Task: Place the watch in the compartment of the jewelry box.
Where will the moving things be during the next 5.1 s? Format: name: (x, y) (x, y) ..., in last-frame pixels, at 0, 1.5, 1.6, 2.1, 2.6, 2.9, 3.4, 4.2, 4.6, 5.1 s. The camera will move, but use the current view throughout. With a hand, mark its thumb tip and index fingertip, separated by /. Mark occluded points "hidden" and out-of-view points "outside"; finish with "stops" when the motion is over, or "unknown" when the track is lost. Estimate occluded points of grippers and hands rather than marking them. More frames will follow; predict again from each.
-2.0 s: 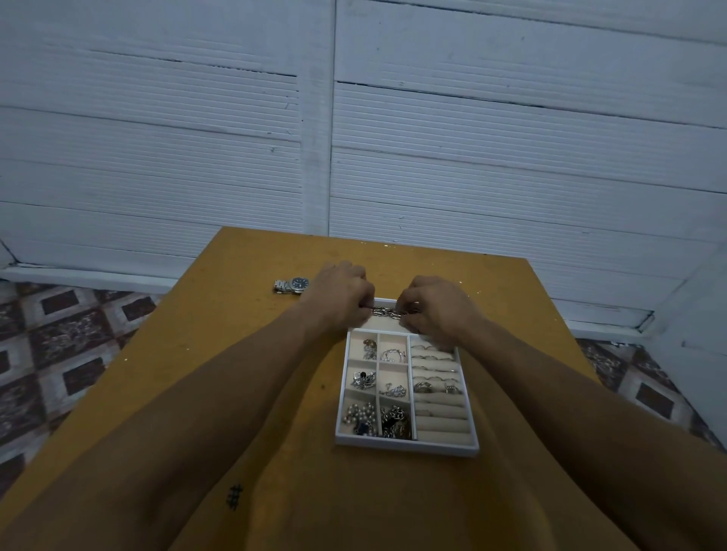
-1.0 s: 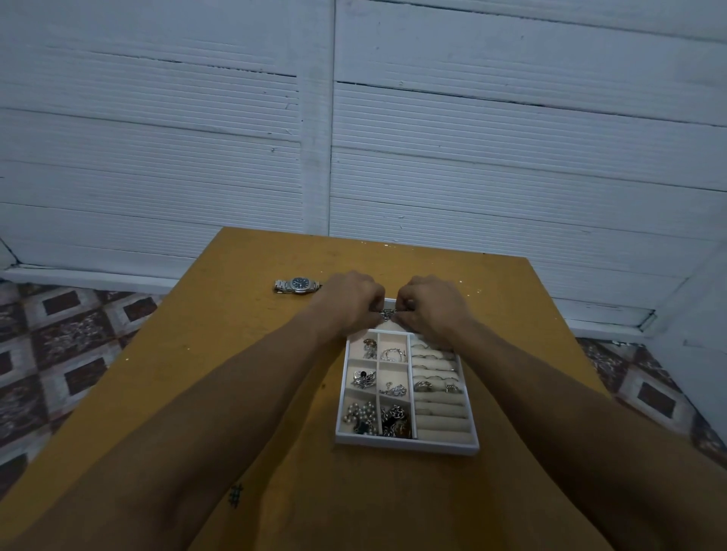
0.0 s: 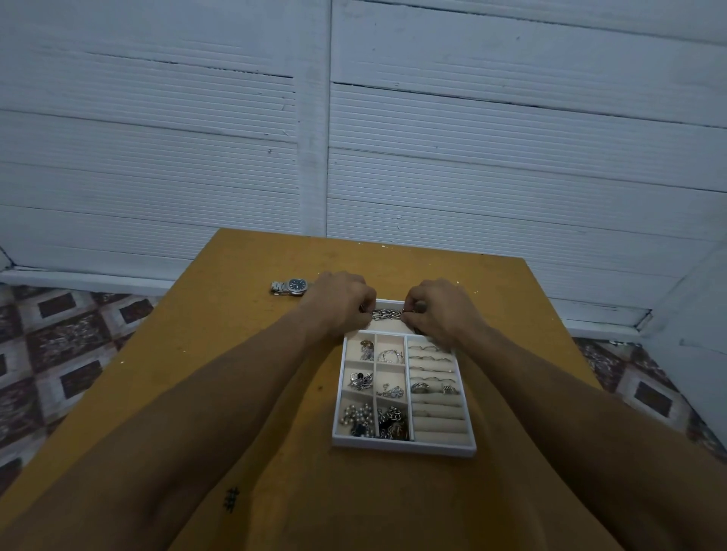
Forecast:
silver wristwatch: (296, 286) (296, 286) (296, 286) (285, 289) (285, 284) (362, 296) (382, 318) (378, 322) stops
left hand: (370, 311)/(371, 306) (262, 311)/(269, 305) (264, 311)/(269, 304) (249, 315)/(255, 304) (254, 318)/(257, 307) (315, 310)/(317, 288) (365, 311)/(363, 301) (365, 311)/(360, 306) (365, 317)/(362, 309) (361, 315)/(355, 309)
right hand: (400, 314)/(406, 313) (297, 283)/(299, 269) (290, 282)/(293, 269) (274, 292)/(285, 280) (266, 296)/(275, 289) (351, 297)/(354, 294) (377, 310)/(383, 308) (373, 320)/(382, 317) (380, 317)/(385, 318) (394, 318)/(394, 322)

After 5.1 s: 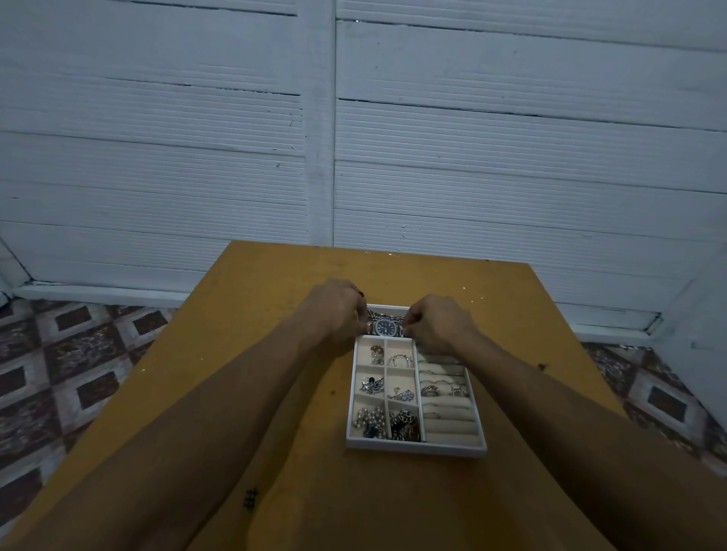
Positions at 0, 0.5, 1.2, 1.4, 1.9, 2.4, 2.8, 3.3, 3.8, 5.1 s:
dark cord bracelet: (354, 294) (354, 294) (332, 296) (336, 285) (404, 291) (423, 317) (417, 321) (410, 321) (418, 325) (424, 305)
left hand: (370, 321)/(365, 315) (364, 316)/(363, 315) (294, 315)/(300, 315) (306, 299)/(309, 293) (392, 307)/(401, 294) (409, 318)/(412, 316) (407, 323)/(409, 314) (399, 316)/(402, 315) (405, 318)/(407, 317) (417, 304)/(420, 299)
right hand: (403, 324)/(402, 327) (402, 313)/(398, 321) (343, 293)/(342, 291) (347, 284)/(345, 285) (410, 290)/(413, 290) (434, 316)/(435, 317) (423, 322)/(421, 323) (417, 323)/(419, 324) (438, 328)/(428, 326) (424, 308)/(430, 310)

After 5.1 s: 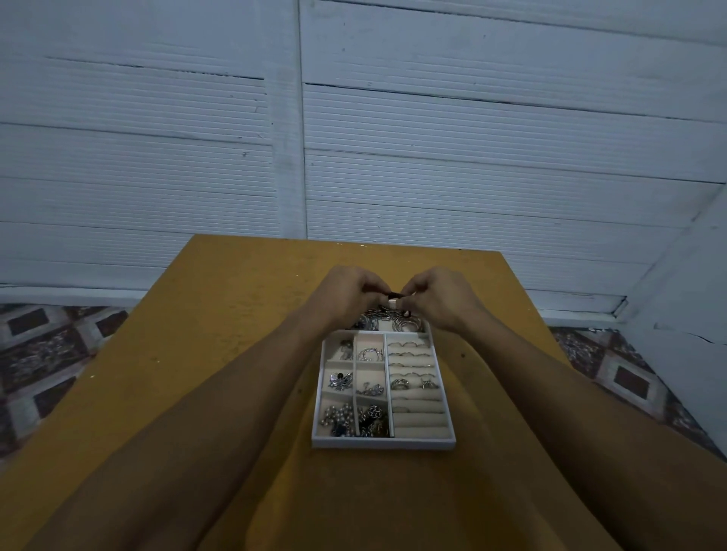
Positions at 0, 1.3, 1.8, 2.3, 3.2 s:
dark cord bracelet: (393, 296) (389, 315) (389, 320) stops
left hand: (386, 296)/(389, 291) (377, 307)/(381, 302) (371, 311)/(377, 310) (332, 375)/(337, 345) (318, 390)/(325, 381)
right hand: (393, 300)/(400, 302) (398, 315)/(397, 319) (405, 315)/(400, 322) (416, 387)/(420, 352) (450, 402)/(428, 375)

